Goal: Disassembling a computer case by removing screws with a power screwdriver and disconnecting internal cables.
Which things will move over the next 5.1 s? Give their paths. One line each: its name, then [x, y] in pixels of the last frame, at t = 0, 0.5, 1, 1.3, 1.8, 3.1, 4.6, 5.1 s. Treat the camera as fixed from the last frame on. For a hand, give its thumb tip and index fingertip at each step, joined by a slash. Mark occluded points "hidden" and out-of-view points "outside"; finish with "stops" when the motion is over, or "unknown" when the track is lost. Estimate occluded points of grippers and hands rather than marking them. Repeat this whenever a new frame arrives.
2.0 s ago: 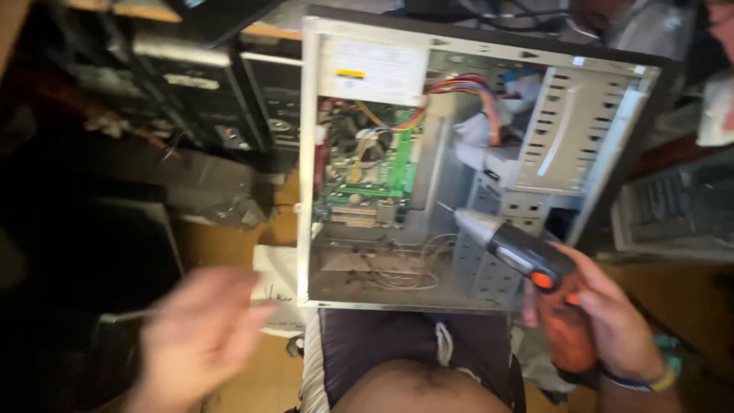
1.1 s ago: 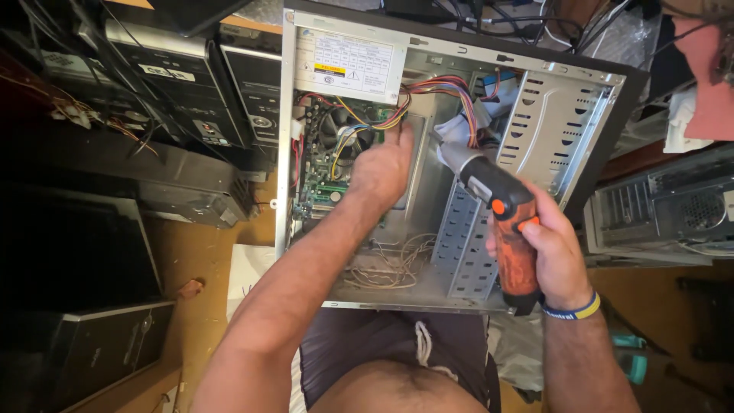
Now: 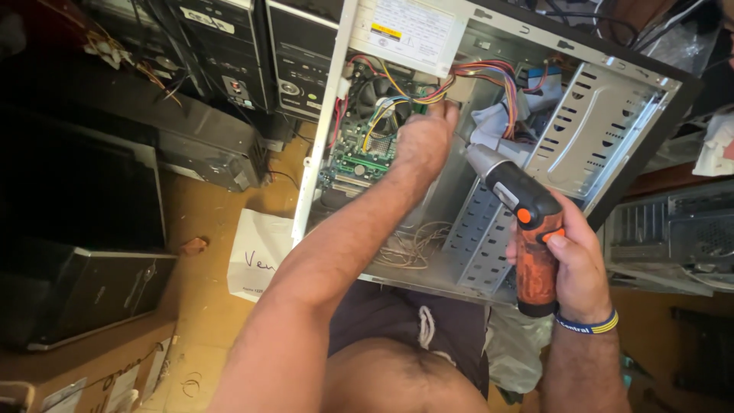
orange and black power screwdriver: [530, 216] [539, 205] [511, 172] [506, 147] [495, 136] [471, 123] [474, 128] [477, 128]
left hand: [434, 132]/[447, 107] [433, 141]/[443, 109] [436, 206]/[445, 180] [435, 215]/[443, 193] stops
right hand: [551, 241]/[536, 191] [559, 231]/[541, 185] [531, 187]/[520, 147] [522, 159]/[509, 125] [509, 144]/[494, 118] [479, 127]/[471, 107] stops

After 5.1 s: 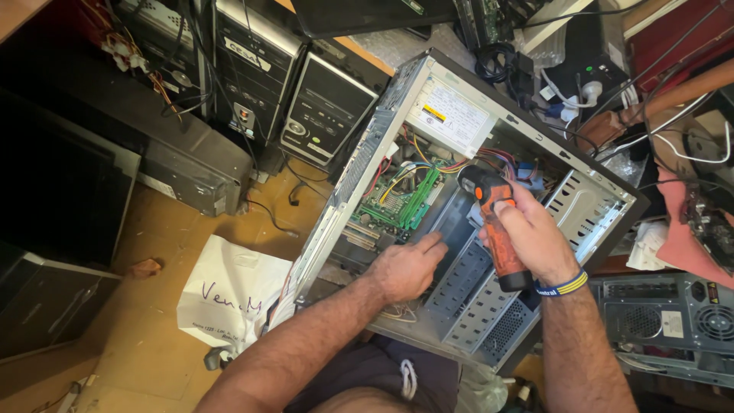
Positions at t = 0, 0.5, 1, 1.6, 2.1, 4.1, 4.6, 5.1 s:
orange and black power screwdriver: [492, 201] [492, 203] [491, 204] [493, 203] [496, 206] hidden hidden [522, 328]
left hand: [433, 270]/[445, 246] [432, 268]/[444, 246] [431, 269]/[443, 246] [432, 270]/[443, 246] [432, 267]/[443, 245] [5, 103]/[17, 106] outside outside

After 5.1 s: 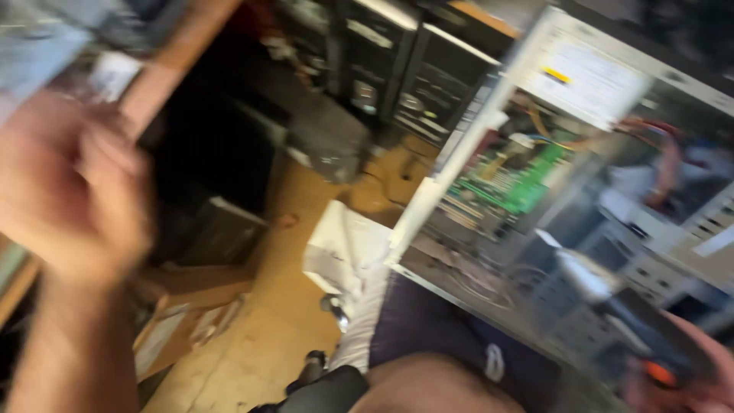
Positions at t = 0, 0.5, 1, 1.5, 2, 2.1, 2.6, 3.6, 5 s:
orange and black power screwdriver: [648, 344] [517, 309] [475, 274] [459, 244] [452, 234] [452, 235] [452, 235] [442, 229] [441, 227]
left hand: [114, 136]/[118, 114] [444, 327]/[454, 287] [462, 309]/[459, 240] [457, 290]/[439, 229] [455, 290]/[437, 228] [454, 289]/[438, 228] [451, 289]/[436, 230] [439, 289]/[423, 229] [442, 293]/[423, 229]
right hand: [695, 402]/[644, 321] [527, 340]/[525, 280] [482, 306]/[489, 253] [458, 272]/[467, 219] [455, 264]/[463, 215] [456, 264]/[465, 217] [457, 263]/[463, 214] [445, 252]/[457, 207] [444, 249]/[459, 205]

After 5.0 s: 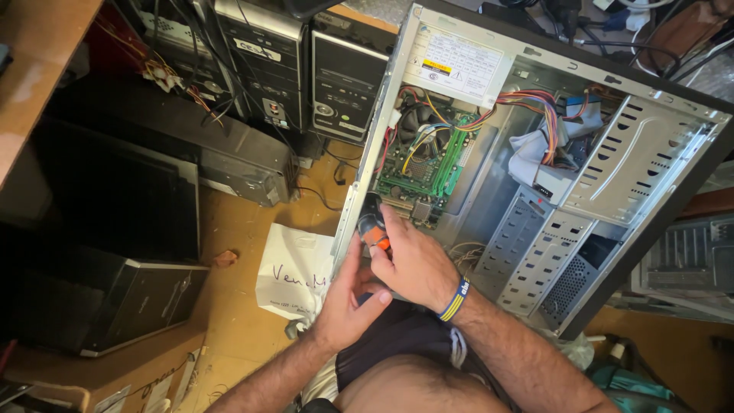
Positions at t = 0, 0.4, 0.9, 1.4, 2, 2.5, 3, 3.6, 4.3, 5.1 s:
orange and black power screwdriver: [373, 229] [373, 230] [373, 230] [374, 230] [373, 229] [374, 229] [376, 230] [443, 279] [562, 327] [433, 249]
left hand: [387, 295]/[356, 236] [387, 296]/[356, 236] [387, 296]/[356, 237] [386, 296]/[357, 236] [387, 297]/[356, 237] [387, 298]/[357, 237] [390, 300]/[361, 235] [402, 325]/[403, 283] [396, 354]/[399, 332] [390, 332]/[394, 311]
right hand: [380, 251]/[385, 203] [378, 252]/[384, 205] [380, 253]/[385, 206] [379, 252]/[385, 206] [379, 253]/[385, 206] [381, 253]/[385, 207] [378, 253]/[387, 208] [438, 321]/[447, 254] [575, 358]/[556, 300] [436, 259]/[435, 257]

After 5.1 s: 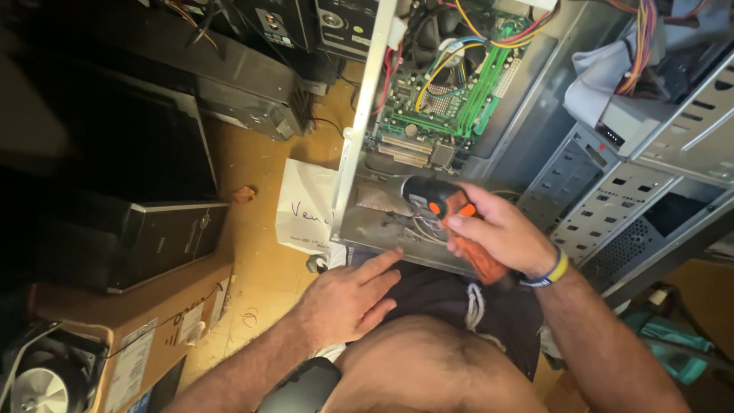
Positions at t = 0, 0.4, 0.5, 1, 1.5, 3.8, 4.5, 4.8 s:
orange and black power screwdriver: [447, 209] [431, 204] [430, 204] [437, 206] [577, 256] [644, 255] [536, 112] [522, 58]
left hand: [390, 301]/[397, 278] [388, 305]/[396, 279] [388, 305]/[396, 280] [389, 310]/[397, 284] [390, 236]/[394, 207] outside [440, 237]/[445, 201] [432, 245]/[439, 220]
right hand: [450, 221]/[449, 218] [433, 215]/[430, 210] [431, 215]/[429, 210] [439, 217]/[435, 208] [594, 285]/[558, 248] [688, 308]/[652, 219] [557, 138]/[543, 56] [540, 74]/[524, 11]

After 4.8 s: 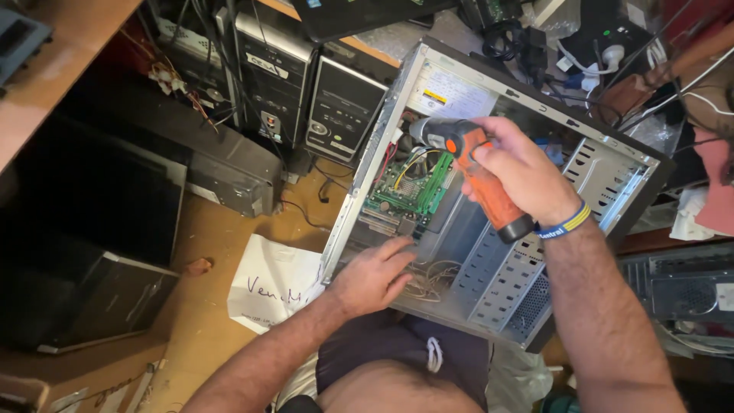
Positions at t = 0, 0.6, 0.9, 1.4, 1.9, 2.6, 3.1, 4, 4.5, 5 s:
orange and black power screwdriver: [468, 149] [512, 233] [535, 263] [497, 210] [465, 163] [439, 155] [432, 158] [456, 278] [440, 266] [447, 270]
left hand: [409, 276]/[414, 256] [403, 271]/[406, 252] [414, 235]/[409, 207] [441, 217]/[437, 179] [439, 231]/[445, 190] [442, 240]/[449, 193] [444, 241]/[449, 195] [426, 222]/[433, 202] [409, 215]/[423, 186] [423, 224]/[424, 191]
right hand: [479, 156]/[467, 129] [531, 249]/[516, 206] [559, 283]/[539, 241] [509, 230]/[503, 193] [475, 172]/[473, 143] [436, 156]/[442, 139] [410, 160]/[421, 140] [486, 329]/[464, 242] [423, 363]/[435, 269] [438, 320]/[443, 270]

